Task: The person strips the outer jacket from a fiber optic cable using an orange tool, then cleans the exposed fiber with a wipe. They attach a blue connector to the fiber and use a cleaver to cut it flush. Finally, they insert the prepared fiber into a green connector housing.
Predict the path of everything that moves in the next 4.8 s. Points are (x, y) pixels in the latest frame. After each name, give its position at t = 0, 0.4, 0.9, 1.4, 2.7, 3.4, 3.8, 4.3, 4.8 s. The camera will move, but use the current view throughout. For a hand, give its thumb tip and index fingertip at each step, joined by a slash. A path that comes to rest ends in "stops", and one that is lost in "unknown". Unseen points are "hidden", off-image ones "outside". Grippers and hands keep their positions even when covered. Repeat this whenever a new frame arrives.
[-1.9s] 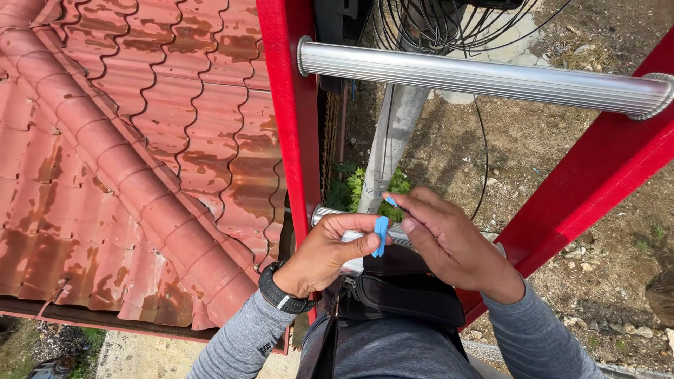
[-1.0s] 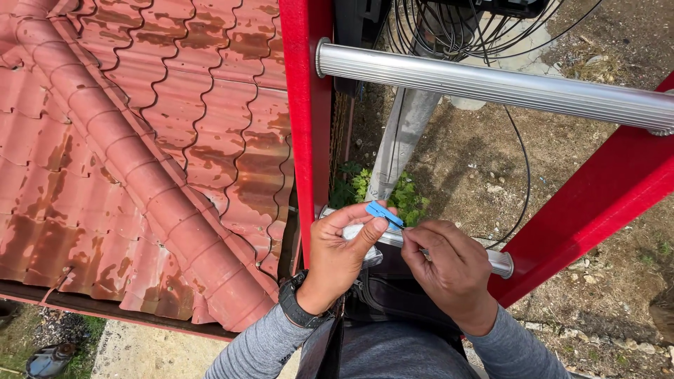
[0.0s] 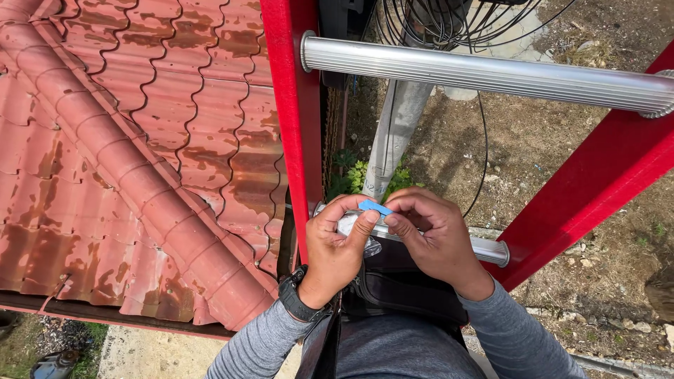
blue plastic fiber holder: (373, 207) (409, 189) (393, 233) (395, 221) (427, 186) (444, 194) (434, 233) (406, 224) (396, 227)
black fiber cable with blue tip: (393, 214) (422, 198) (409, 237) (410, 224) (431, 198) (449, 206) (439, 236) (430, 222) (419, 224)
dark gray fiber cleaver: hidden hidden hidden hidden (400, 228) (401, 224) (387, 220) (383, 225) (386, 227)
left hand: (376, 213)/(373, 203) (402, 303)/(404, 267) (357, 249)/(351, 240) (341, 307)/(354, 297) (355, 201)/(394, 183) (381, 188)/(421, 188) (362, 179)/(410, 191) (357, 179)/(395, 202) (363, 182)/(399, 207)
right hand: (386, 219)/(385, 211) (426, 212)/(407, 211) (393, 259)/(404, 250) (398, 246)/(405, 237) (419, 221)/(408, 204) (412, 239)/(413, 208) (448, 252)/(438, 238) (413, 229)/(415, 221) (402, 231)/(398, 215)

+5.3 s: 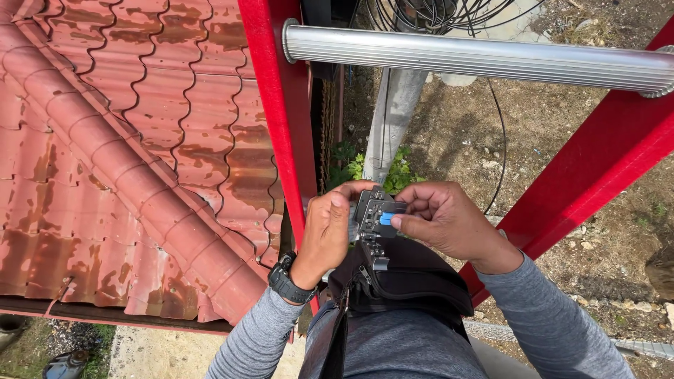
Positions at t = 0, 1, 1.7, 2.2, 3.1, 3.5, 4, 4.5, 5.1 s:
blue plastic fiber holder: (388, 219) (397, 218) (394, 215) (388, 213) (416, 224) (423, 219) (402, 209) (387, 192) hidden
black fiber cable with blue tip: (409, 216) (422, 217) (424, 213) (418, 212) (426, 226) (436, 225) (416, 219) (433, 173) (426, 180)
dark gray fiber cleaver: (377, 218) (382, 214) (383, 215) (378, 216) (407, 287) hidden hidden hidden hidden
small clear plastic bag: hidden (351, 222) hidden hidden hidden hidden (382, 234) (362, 215) hidden
left hand: (332, 190)/(370, 188) (378, 219)/(384, 181) (353, 195)/(344, 154) (384, 283)/(378, 174) (395, 316)/(409, 276) (389, 294)/(382, 281) (411, 221)/(416, 201) (399, 198)/(397, 179) (416, 267)/(413, 264)
right hand: (395, 222)/(392, 216) (398, 224)/(398, 219) (400, 218)/(399, 214) (394, 216)/(393, 210) (404, 245)/(420, 240) (402, 252)/(399, 226) (406, 227)/(399, 178) (449, 192)/(451, 188) (445, 202)/(448, 196)

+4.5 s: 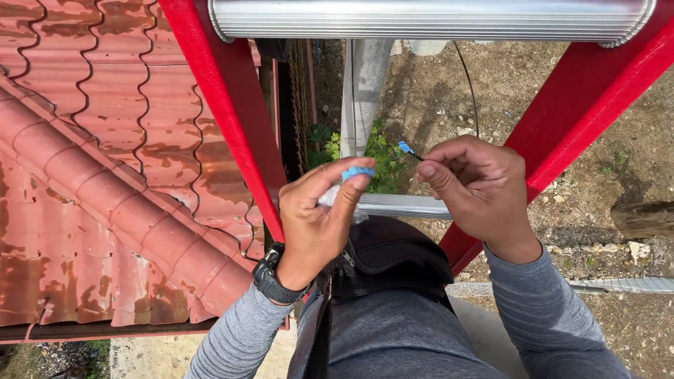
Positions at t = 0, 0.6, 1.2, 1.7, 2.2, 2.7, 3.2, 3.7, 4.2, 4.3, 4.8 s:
black fiber cable with blue tip: (406, 148) (399, 157) (405, 157) (409, 186) (446, 173) (471, 170) (437, 169) (458, 173) (451, 139) (444, 138) (428, 178)
white wipe packet: hidden hidden hidden (359, 199) (366, 202) (388, 175) (384, 206) (381, 192) (359, 190) (362, 186) (355, 187)
left hand: (371, 179)/(368, 158) (401, 246)/(398, 243) (428, 245)/(419, 238) (318, 161)/(348, 175) (311, 165)/(339, 184) (377, 178)/(378, 168) (379, 193)/(380, 184) (361, 177)/(355, 176) (352, 167)/(356, 181) (355, 165)/(357, 181) (365, 166)/(359, 174)
right hand: (424, 167)/(426, 163) (421, 177)/(424, 172) (424, 177)/(426, 173) (379, 218)/(386, 200) (390, 198)/(388, 201) (409, 192)/(409, 192) (393, 188)/(392, 198) (405, 176)/(394, 184) (403, 166)/(400, 171) (398, 168)/(392, 167) (375, 206)/(382, 188)

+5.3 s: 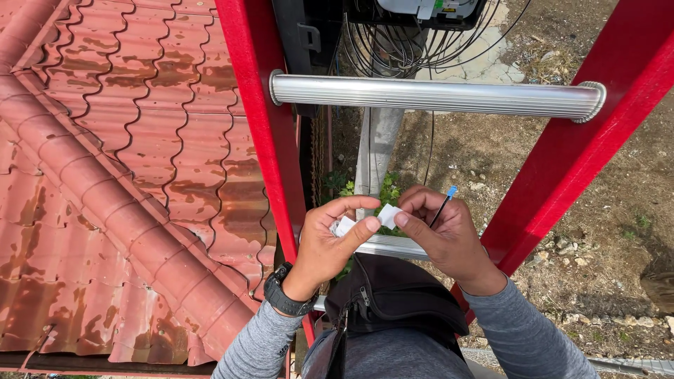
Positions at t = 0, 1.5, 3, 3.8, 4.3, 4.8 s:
black fiber cable with blue tip: (451, 193) (379, 204) (408, 213) (417, 236) (403, 251) (387, 287)
white wipe packet: (343, 226) (345, 221) (335, 201) hidden hidden hidden
small white cleaning wipe: (389, 216) (375, 201) (349, 190) hidden hidden hidden
green and gray connector housing: hidden hidden (368, 212) (372, 226) (376, 258) (359, 275)
small clear plastic bag: hidden (356, 250) (347, 223) (342, 261) (338, 263) (334, 289)
left hand: (371, 218)/(374, 207) (367, 215)/(368, 194) (318, 181)/(329, 189) (335, 199)/(361, 222) (373, 266)/(378, 264) (360, 280)/(357, 273)
right hand: (399, 218)/(401, 223) (386, 211)/(390, 204) (376, 222)/(380, 212) (393, 230)/(384, 219) (384, 261)/(371, 251) (368, 280)/(363, 268)

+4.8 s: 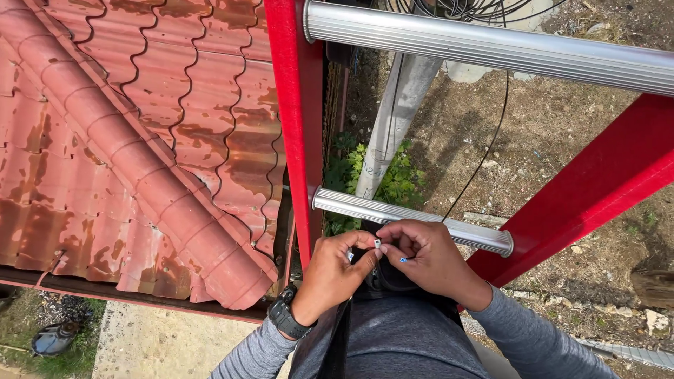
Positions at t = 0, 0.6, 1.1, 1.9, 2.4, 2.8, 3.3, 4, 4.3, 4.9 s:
black fiber cable with blue tip: (404, 260) (413, 287) (410, 292) (407, 293) (407, 300) (393, 316) (441, 292) (444, 301) (445, 285) (453, 291)
green and gray connector housing: (377, 244) (377, 291) (375, 295) (376, 290) (379, 288) (369, 281) (376, 249) (377, 249) (376, 252) (380, 263)
small clear plastic bag: (351, 256) (338, 288) (339, 291) (344, 290) (348, 291) (337, 282) (334, 263) (335, 269) (334, 278) (338, 297)
left hand: (379, 250)/(376, 242) (370, 291)/(369, 284) (365, 294)/(368, 286) (368, 290)/(365, 287) (370, 289)/(365, 290) (364, 281)/(364, 283) (363, 254)/(377, 249) (372, 253)/(375, 236) (373, 257)/(374, 239) (378, 264)/(376, 254)
right hand: (384, 251)/(381, 238) (384, 288)/(377, 283) (381, 295)/(374, 286) (384, 287)/(380, 283) (383, 287)/(381, 283) (374, 304)/(373, 282) (383, 269)/(390, 263) (384, 275)/(401, 254) (388, 271)/(398, 246) (398, 268)/(404, 252)

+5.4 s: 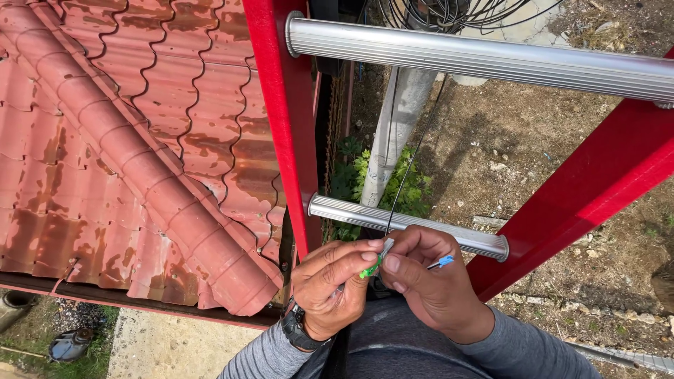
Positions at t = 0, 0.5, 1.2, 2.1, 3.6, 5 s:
black fiber cable with blue tip: (444, 261) (442, 255) (415, 209) (397, 210) (383, 211) (375, 195)
green and gray connector housing: (376, 262) (368, 230) (356, 213) (361, 213) (334, 189) (345, 185)
small clear plastic bag: (339, 288) (332, 254) (329, 237) (336, 241) (312, 217) (321, 216)
left hand: (377, 257)/(372, 254) (365, 234)/(364, 222) (347, 212)/(351, 204) (356, 216)/(355, 212) (322, 187)/(330, 186) (335, 186)/(341, 184)
right hand: (392, 259)/(396, 265) (391, 253)/(403, 235) (381, 220)/(380, 215) (382, 213)/(387, 216) (392, 219)/(386, 213) (383, 201)/(381, 197)

